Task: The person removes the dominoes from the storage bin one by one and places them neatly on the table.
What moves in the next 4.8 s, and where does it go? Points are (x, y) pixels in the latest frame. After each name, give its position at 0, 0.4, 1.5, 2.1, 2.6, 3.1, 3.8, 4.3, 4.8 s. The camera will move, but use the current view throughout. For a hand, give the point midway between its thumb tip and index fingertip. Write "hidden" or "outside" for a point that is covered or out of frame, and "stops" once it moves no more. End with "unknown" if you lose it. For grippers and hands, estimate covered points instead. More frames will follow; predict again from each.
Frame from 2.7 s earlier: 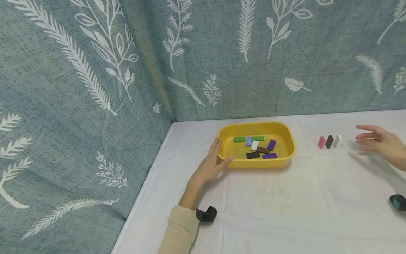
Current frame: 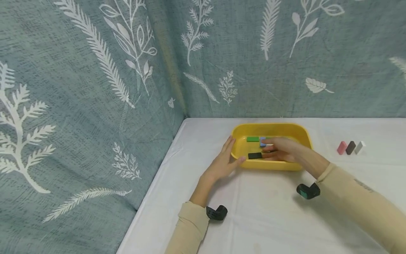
black domino: (255, 156) (251, 155) (240, 153) (236, 151) (235, 150) (236, 151) (236, 151) (246, 145) (272, 127)
right hand: (253, 141) (247, 140) (235, 142) (230, 141) (229, 141) (228, 141) (229, 140) (237, 132) (265, 115)

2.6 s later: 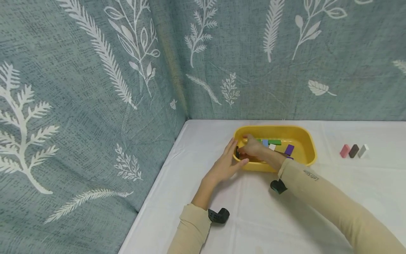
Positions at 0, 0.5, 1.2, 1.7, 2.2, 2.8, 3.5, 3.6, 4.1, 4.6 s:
black domino: (237, 152) (238, 153) (238, 153) (249, 147) (274, 130) (344, 121) (383, 141) (383, 144) (378, 151) (375, 152)
right hand: (231, 143) (230, 143) (231, 142) (239, 134) (268, 117) (333, 106) (375, 123) (375, 128) (366, 136) (360, 138)

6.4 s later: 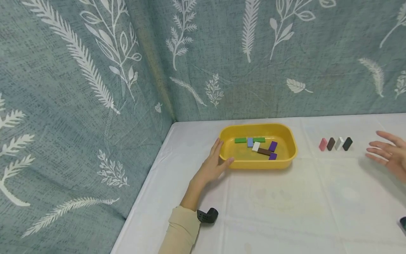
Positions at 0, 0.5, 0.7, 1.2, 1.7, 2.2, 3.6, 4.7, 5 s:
green domino: (240, 140) (240, 140) (240, 140) (240, 140) (240, 140) (240, 140) (232, 140) (225, 147) (225, 148)
right hand: (365, 136) (335, 137) (317, 135) (276, 131) (256, 129) (243, 127) (228, 133) (218, 139) (217, 139)

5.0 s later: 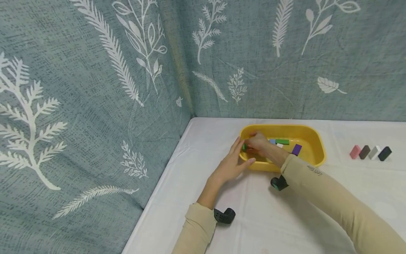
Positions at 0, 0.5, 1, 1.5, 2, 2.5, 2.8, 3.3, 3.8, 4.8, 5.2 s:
green domino: (245, 147) (244, 148) (243, 150) (243, 151) (243, 151) (247, 149) (252, 146) (276, 134) (325, 120) outside outside
right hand: (237, 138) (236, 139) (236, 140) (236, 140) (237, 141) (240, 138) (242, 134) (266, 120) (314, 105) (398, 124) (390, 138)

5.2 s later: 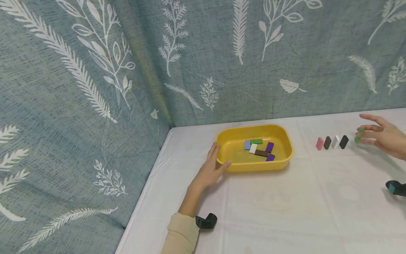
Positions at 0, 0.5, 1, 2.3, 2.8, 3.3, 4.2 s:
green domino: (359, 135) (355, 140) (351, 140) (350, 132) stops
right hand: (342, 122) (339, 126) (334, 128) (356, 118) unknown

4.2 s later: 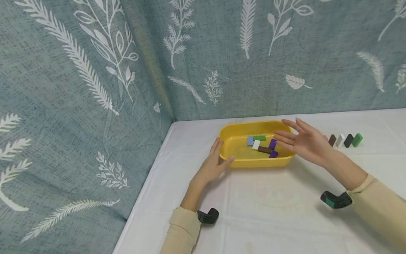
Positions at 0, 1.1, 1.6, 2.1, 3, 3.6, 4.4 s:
light blue domino: (251, 141) (250, 140) (240, 141) (228, 144) (225, 149) (225, 150) (229, 150)
right hand: (277, 121) (242, 128) (233, 132) (222, 135) (217, 139) stops

